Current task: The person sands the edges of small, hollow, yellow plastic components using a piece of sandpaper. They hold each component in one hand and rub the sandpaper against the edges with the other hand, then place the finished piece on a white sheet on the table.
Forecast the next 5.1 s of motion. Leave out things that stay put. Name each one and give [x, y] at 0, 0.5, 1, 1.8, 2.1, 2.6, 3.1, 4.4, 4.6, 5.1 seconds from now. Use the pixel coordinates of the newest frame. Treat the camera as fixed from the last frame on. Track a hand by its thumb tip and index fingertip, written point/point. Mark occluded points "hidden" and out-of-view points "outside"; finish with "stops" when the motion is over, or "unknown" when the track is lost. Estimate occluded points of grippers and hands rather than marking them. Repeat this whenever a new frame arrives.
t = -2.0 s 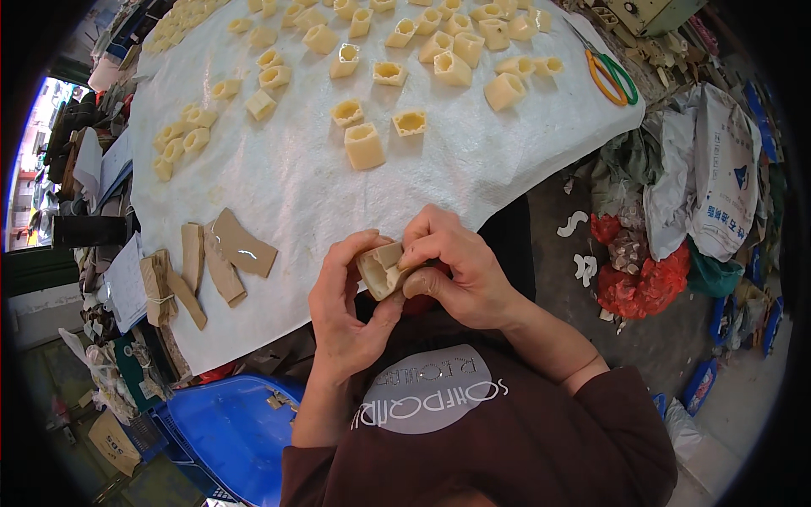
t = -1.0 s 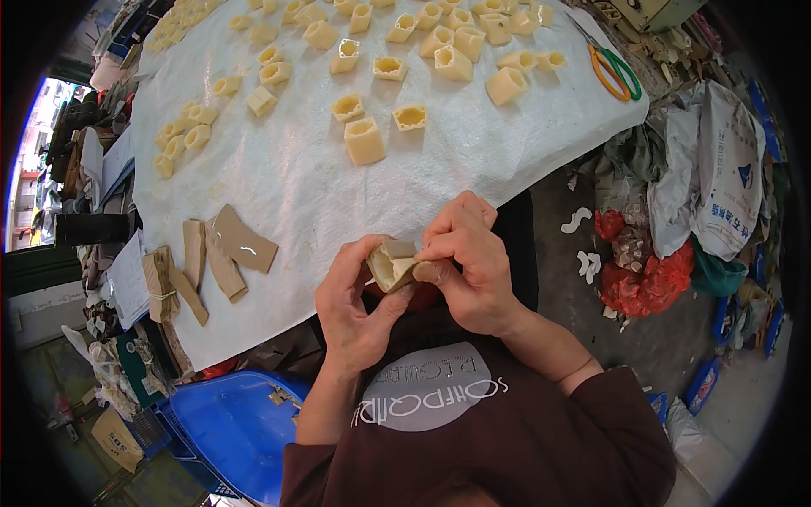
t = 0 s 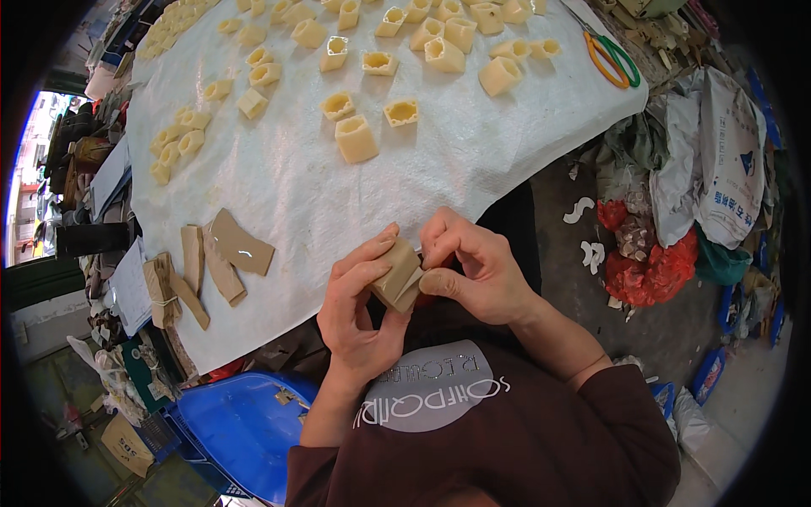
hollow plastic block wrapped in tan material: [398, 275] [401, 274] [395, 267] [402, 268] [400, 273] [410, 285] [410, 279] [406, 259] [407, 259] [379, 252]
left hand: [417, 289]/[386, 261] [417, 290]/[387, 256] [416, 282]/[385, 249] [416, 286]/[394, 251] [416, 288]/[391, 252] [431, 303]/[393, 271] [437, 298]/[391, 268] [430, 266]/[396, 252] [429, 268]/[397, 253] [401, 269]/[359, 237]
right hand: [417, 293]/[435, 274] [413, 265]/[432, 266] [414, 287]/[423, 268] [417, 280]/[434, 271] [415, 269]/[431, 266] [435, 280]/[400, 234] [434, 254]/[392, 225] [419, 274]/[402, 233] [413, 285]/[404, 227] [435, 277]/[421, 208]

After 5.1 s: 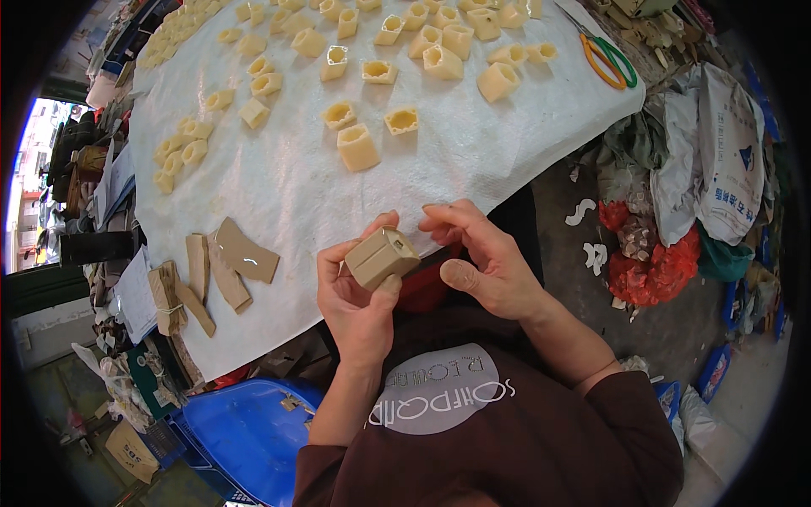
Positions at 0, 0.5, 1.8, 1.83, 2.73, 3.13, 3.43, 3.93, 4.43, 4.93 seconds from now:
hollow plastic block wrapped in tan material: [381, 259] [401, 284] [393, 271] [391, 272] [390, 286] [389, 284] [390, 291] [392, 291] [387, 267] [391, 227]
left hand: [403, 275]/[361, 244] [409, 314]/[377, 257] [405, 298]/[410, 237] [402, 296]/[410, 238] [366, 269]/[395, 239] [351, 265]/[393, 226] [350, 263]/[399, 233] [344, 261]/[396, 227] [332, 252]/[381, 212] [375, 276]/[338, 219]
right hand: [437, 281]/[422, 214] [425, 291]/[400, 250] [400, 275]/[381, 258] [402, 273]/[381, 257] [407, 304]/[389, 263] [404, 296]/[390, 257] [401, 293]/[384, 277] [406, 298]/[380, 274] [399, 303]/[384, 255] [401, 252]/[391, 204]

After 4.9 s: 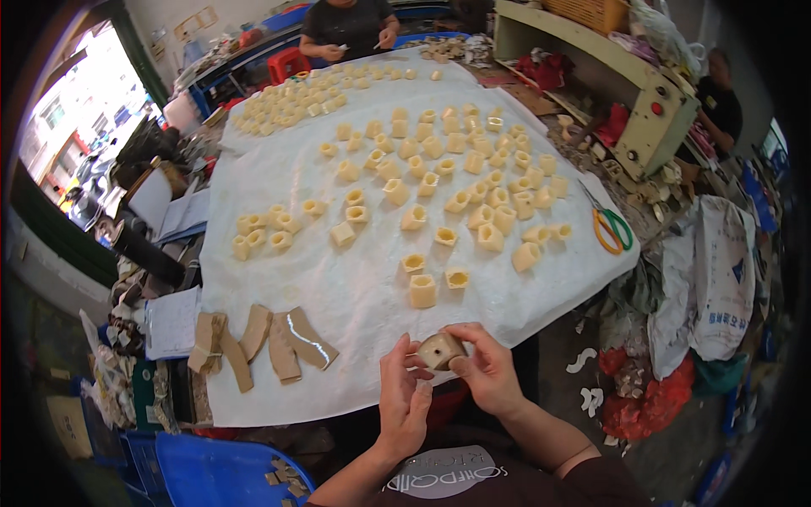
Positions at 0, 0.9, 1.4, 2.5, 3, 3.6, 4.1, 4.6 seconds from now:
hollow plastic block wrapped in tan material: [440, 351] [427, 372] [426, 370] [443, 405] [443, 398] [441, 391] [437, 382] [282, 417]
left hand: [424, 380]/[404, 338] [403, 371]/[426, 351] [408, 367]/[426, 351] [428, 400]/[448, 386] [433, 390]/[446, 372] [425, 377]/[441, 366] [423, 374]/[435, 362] [290, 421]/[278, 411]
right hand: [442, 369]/[443, 336] [441, 374]/[435, 361] [438, 373]/[433, 358] [441, 382]/[441, 392] [447, 380]/[431, 379] [450, 378]/[421, 373] [450, 375]/[422, 365] [388, 388]/[373, 360]

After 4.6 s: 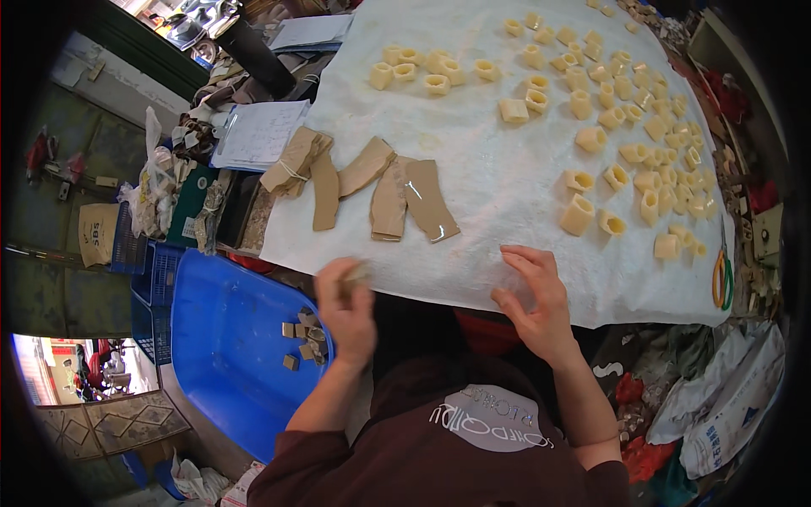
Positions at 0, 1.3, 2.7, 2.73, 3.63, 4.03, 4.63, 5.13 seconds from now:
curved tan strip: [428, 202] [499, 252] [510, 252] [511, 251] [501, 259] [506, 250] [647, 304] [611, 311]
curved tan strip: hidden hidden hidden hidden [498, 267] [512, 263] [558, 265] [558, 265]
left hand: [362, 284]/[354, 267] [503, 254]/[508, 215] [499, 228]/[514, 216] [500, 225]/[513, 212] [465, 267]/[471, 233] [492, 286]/[506, 273] [546, 235]/[564, 213] [567, 233]/[565, 189]
right hand: [499, 298]/[505, 259] [540, 288]/[539, 276] [585, 370]/[587, 366] [591, 371]/[595, 367] [514, 280]/[522, 270] [529, 267]/[528, 262] [655, 303]/[654, 302] [614, 312]/[620, 305]

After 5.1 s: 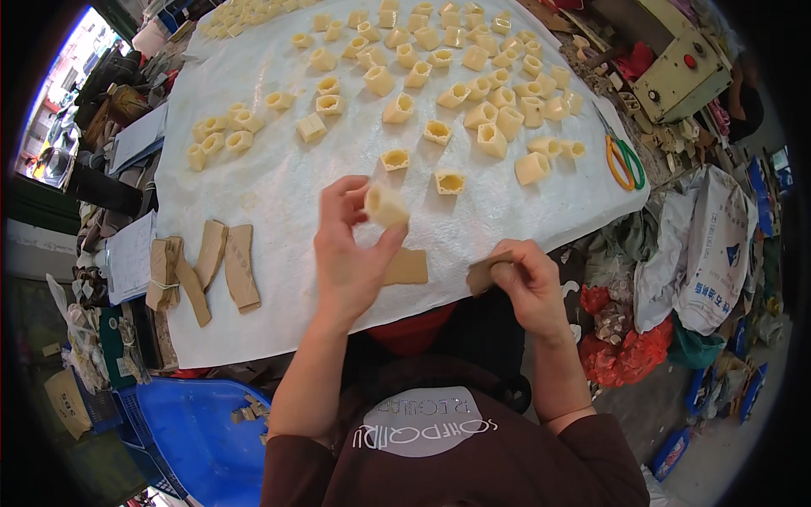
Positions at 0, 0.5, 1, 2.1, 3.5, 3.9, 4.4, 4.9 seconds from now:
hollow pale yellow plastic block: [385, 207] [366, 315] [378, 333] [383, 334] [395, 323] [388, 314] [366, 304] [387, 318]
curved tan strip: [488, 270] [412, 326] [412, 328] [417, 321] [426, 315] [419, 309] [402, 295] [441, 299]
left hand: [393, 224]/[370, 184] [390, 337]/[365, 287] [386, 353]/[381, 309] [395, 353]/[390, 307] [404, 339]/[400, 301] [401, 336]/[397, 291] [385, 312]/[377, 286] [401, 337]/[386, 312]
right hand: [489, 271]/[494, 260] [407, 336]/[410, 322] [405, 337]/[410, 326] [407, 324]/[411, 310] [418, 332]/[412, 300] [417, 335]/[403, 288] [410, 380]/[420, 356] [434, 325]/[420, 296]

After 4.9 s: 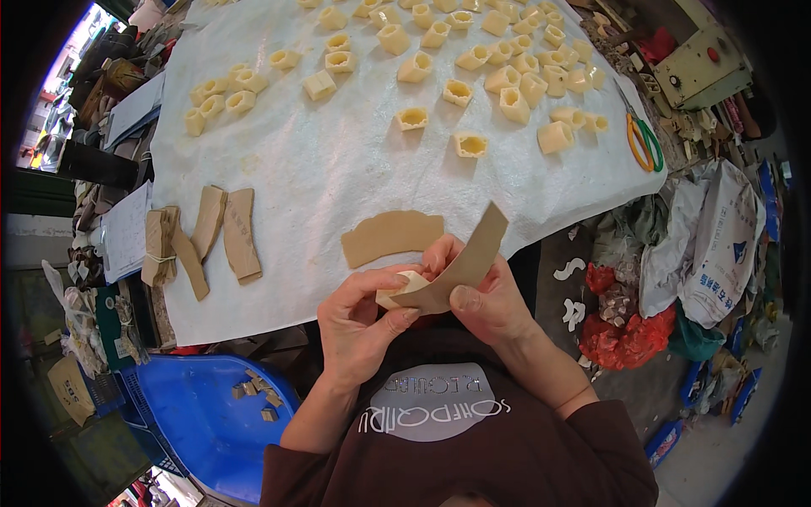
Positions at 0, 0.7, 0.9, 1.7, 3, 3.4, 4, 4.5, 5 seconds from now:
hollow pale yellow plastic block: [403, 290] [413, 315] [413, 309] [405, 291] [420, 288] [423, 301] [420, 274] [426, 284] [429, 285]
curved tan strip: [463, 270] [457, 274] [457, 272] [458, 279] [461, 274] [461, 278] [453, 270] [434, 272] [432, 278]
left hand: [417, 311]/[401, 283] [428, 340]/[413, 323] [427, 333]/[413, 319] [439, 319]/[405, 289] [437, 303]/[418, 269] [439, 321]/[425, 282] [456, 294]/[411, 242] [444, 300]/[425, 255] [444, 301]/[428, 263]
right hand: [456, 299]/[439, 266] [447, 292]/[444, 289] [444, 285]/[436, 281] [442, 289]/[447, 273] [463, 281]/[462, 272] [457, 289]/[456, 284] [451, 275]/[463, 266] [436, 299]/[454, 287] [435, 301]/[457, 286]

